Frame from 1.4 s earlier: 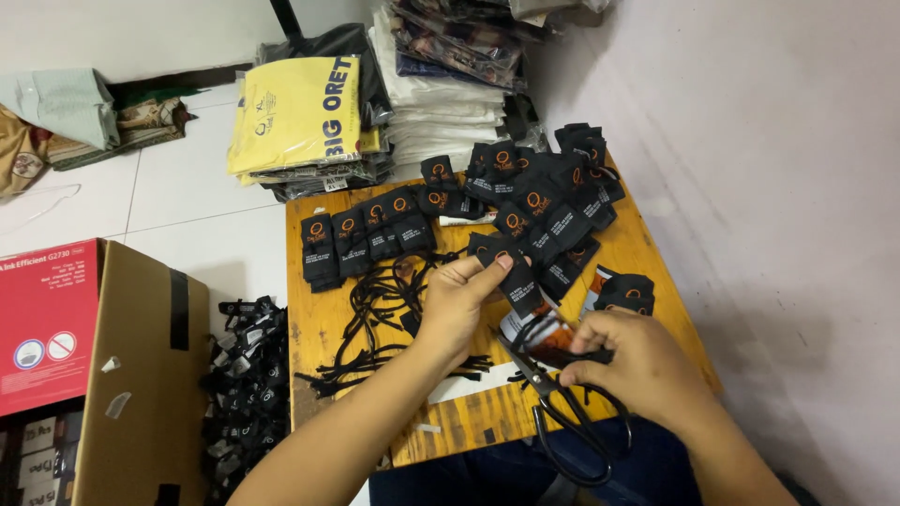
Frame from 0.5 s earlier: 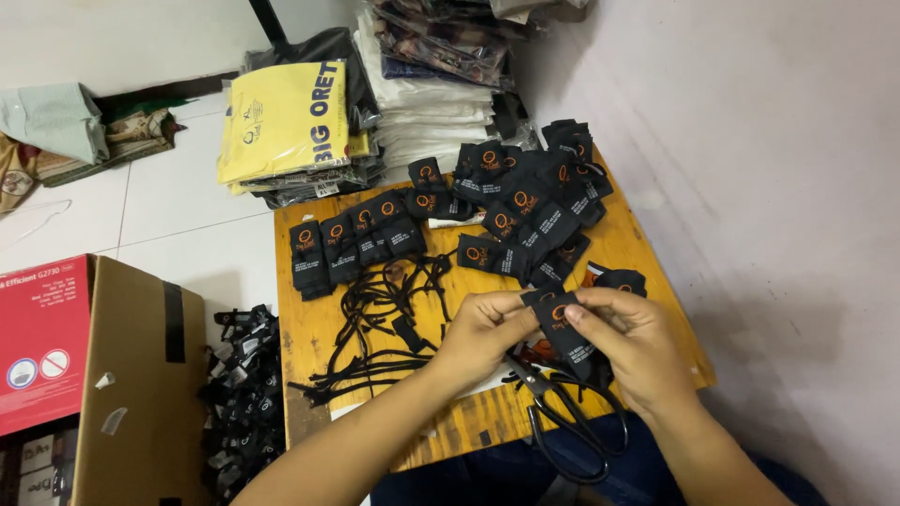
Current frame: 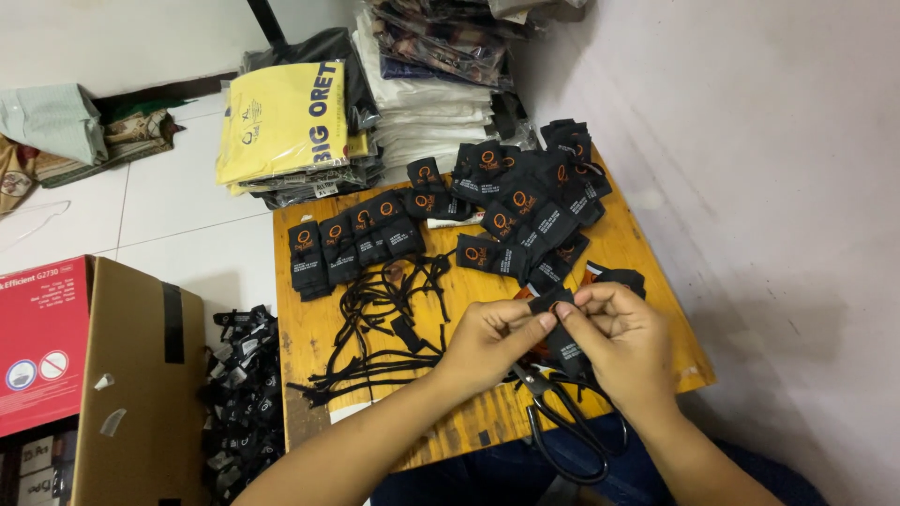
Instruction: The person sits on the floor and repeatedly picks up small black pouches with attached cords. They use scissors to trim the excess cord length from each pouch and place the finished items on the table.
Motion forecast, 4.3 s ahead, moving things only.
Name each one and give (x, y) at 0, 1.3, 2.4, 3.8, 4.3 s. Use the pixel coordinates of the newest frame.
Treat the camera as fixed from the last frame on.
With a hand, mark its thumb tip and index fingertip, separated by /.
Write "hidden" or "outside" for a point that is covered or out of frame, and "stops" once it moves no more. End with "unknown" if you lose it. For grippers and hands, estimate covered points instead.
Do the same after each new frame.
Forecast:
stack of black fabric labels: (555, 326) (531, 336) (491, 301) (524, 332) (543, 348)
left hand: (541, 323)/(548, 320) (545, 333)/(571, 295) (497, 265)/(525, 286) (543, 319)/(555, 295) (553, 323)/(570, 287)
right hand: (564, 310)/(573, 301) (535, 348)/(532, 347) (575, 345)/(590, 338) (551, 329)/(556, 290) (551, 326)/(553, 316)

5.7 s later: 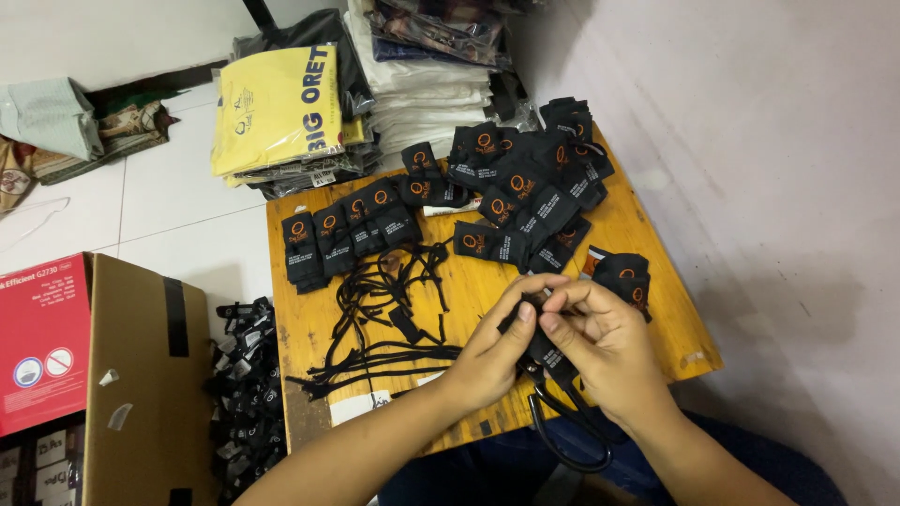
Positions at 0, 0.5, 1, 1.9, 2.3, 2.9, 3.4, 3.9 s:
stack of black fabric labels: (534, 337) (536, 341) (536, 341) (506, 313) (490, 301) (497, 306) stops
black label with orange logo: hidden hidden hidden hidden hidden (602, 292) (567, 314) (552, 307)
left hand: (532, 308)/(566, 283) (547, 320)/(566, 285) (540, 314)/(565, 287) (497, 271)/(545, 258) (490, 270)/(531, 256) (469, 271)/(541, 261) (551, 299)/(552, 290) (534, 285)/(534, 302)
right hand: (540, 317)/(544, 311) (542, 321)/(548, 310) (536, 324)/(546, 310) (531, 321)/(557, 312) (568, 347)/(571, 326) (605, 288)/(606, 278) (585, 300)/(573, 281) (580, 289)/(567, 296)

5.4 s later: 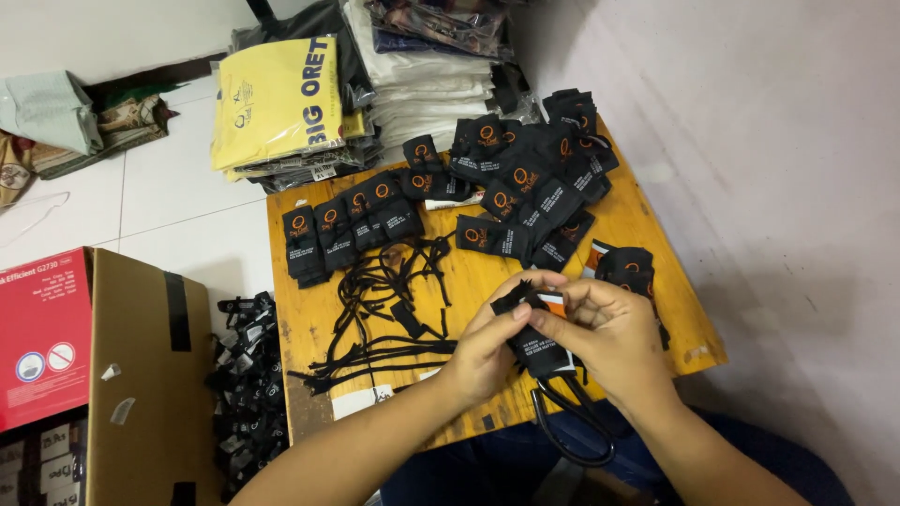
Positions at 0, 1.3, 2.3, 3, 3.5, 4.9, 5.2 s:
stack of black fabric labels: (526, 326) (517, 307) (509, 309) (484, 293) (491, 296) (529, 308) (517, 301)
black label with orange logo: hidden hidden hidden (566, 326) (569, 312) (536, 306) hidden
left hand: (527, 307)/(561, 270) (522, 296)/(566, 277) (491, 275)/(545, 269) (496, 258)/(518, 247) (458, 244)/(523, 251) (507, 304)/(562, 283) (502, 290)/(548, 284)
right hand: (529, 316)/(550, 311) (546, 306)/(540, 310) (531, 314)/(506, 299) (573, 288)/(562, 286) (604, 297)/(574, 289) (535, 312)/(537, 322) (529, 319)/(523, 312)

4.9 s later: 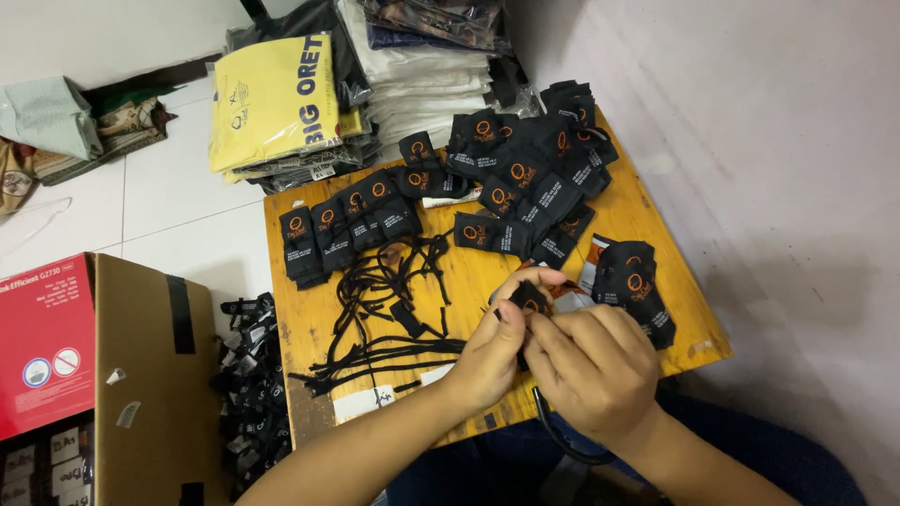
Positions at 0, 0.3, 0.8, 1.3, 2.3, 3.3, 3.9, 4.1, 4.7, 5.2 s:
stack of black fabric labels: (526, 305) (514, 298) (478, 286) (485, 298) (481, 297) (514, 315) (507, 310) (490, 296) (472, 287) (473, 287)
black label with orange logo: hidden hidden hidden (561, 303) (571, 302) (534, 306) hidden hidden hidden hidden
left hand: (503, 302)/(560, 279) (499, 287)/(546, 280) (446, 244)/(500, 255) (496, 260)/(525, 248) (496, 262)/(518, 261) (511, 322)/(561, 284) (489, 279)/(538, 275) (447, 253)/(509, 268) (481, 249)/(503, 242) (473, 245)/(507, 239)
right hand: (532, 309)/(535, 320) (526, 316)/(520, 310) (512, 344)/(489, 324) (577, 274)/(570, 259) (581, 290)/(593, 273) (534, 308)/(532, 304) (520, 330)/(509, 289) (525, 323)/(501, 299) (587, 271)/(587, 262) (581, 279)/(580, 275)

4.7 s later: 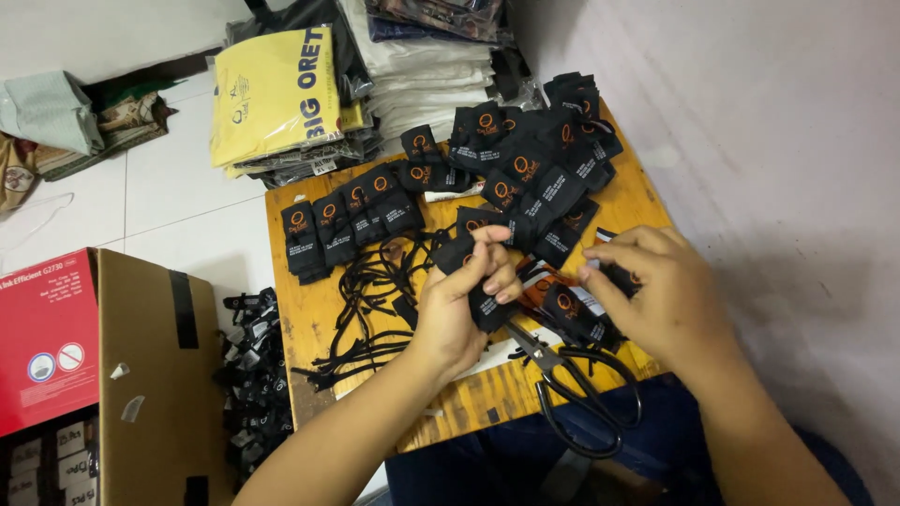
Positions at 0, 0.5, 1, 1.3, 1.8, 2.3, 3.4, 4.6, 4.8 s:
stack of black fabric labels: (474, 281) (476, 281) (479, 283) (487, 293) (500, 286) (509, 311) (496, 290) (497, 297) (500, 302)
black label with orange logo: hidden hidden hidden (602, 255) (578, 297) (554, 289) (496, 287) (527, 314) (545, 319)
left hand: (483, 242)/(505, 236) (476, 239)/(509, 232) (478, 239)/(512, 234) (483, 242)/(524, 241) (544, 284)/(545, 273) (467, 266)/(553, 255) (464, 243)/(510, 264) (498, 277)/(532, 264) (470, 270)/(540, 265)
right hand: (591, 265)/(590, 256) (584, 273)/(583, 269) (588, 282)/(577, 255) (610, 241)/(610, 234) (588, 262)/(585, 250) (572, 307)/(566, 306) (508, 342)/(502, 307) (539, 298)/(525, 285) (538, 305)/(533, 301)

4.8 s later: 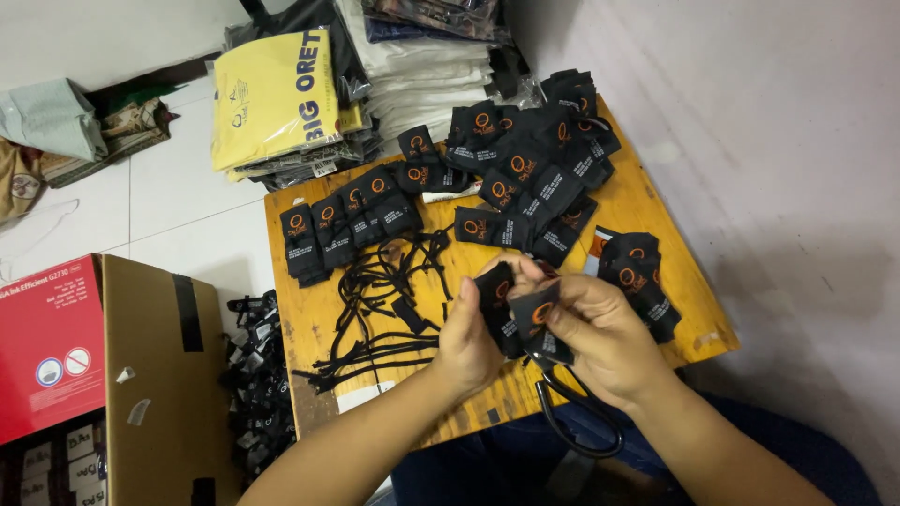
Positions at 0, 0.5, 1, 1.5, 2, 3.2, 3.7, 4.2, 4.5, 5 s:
stack of black fabric labels: (496, 304) (517, 317) (518, 306) (487, 290) (476, 286) (509, 304) (475, 284) (487, 291) (500, 301) (528, 276)
left hand: (466, 272)/(536, 265) (506, 294)/(544, 270) (533, 300)/(561, 267) (473, 245)/(514, 241) (482, 245)/(503, 240) (495, 287)/(545, 255) (476, 250)/(496, 228) (487, 252)/(526, 226) (497, 276)/(546, 249) (529, 279)/(535, 251)
right hand: (535, 306)/(529, 302) (530, 301)/(527, 310) (532, 302)/(544, 316) (553, 293)/(564, 271) (583, 315)/(578, 304) (529, 294)/(519, 286) (486, 356)/(484, 305) (520, 329)/(543, 256) (510, 329)/(512, 296) (558, 277)/(537, 241)

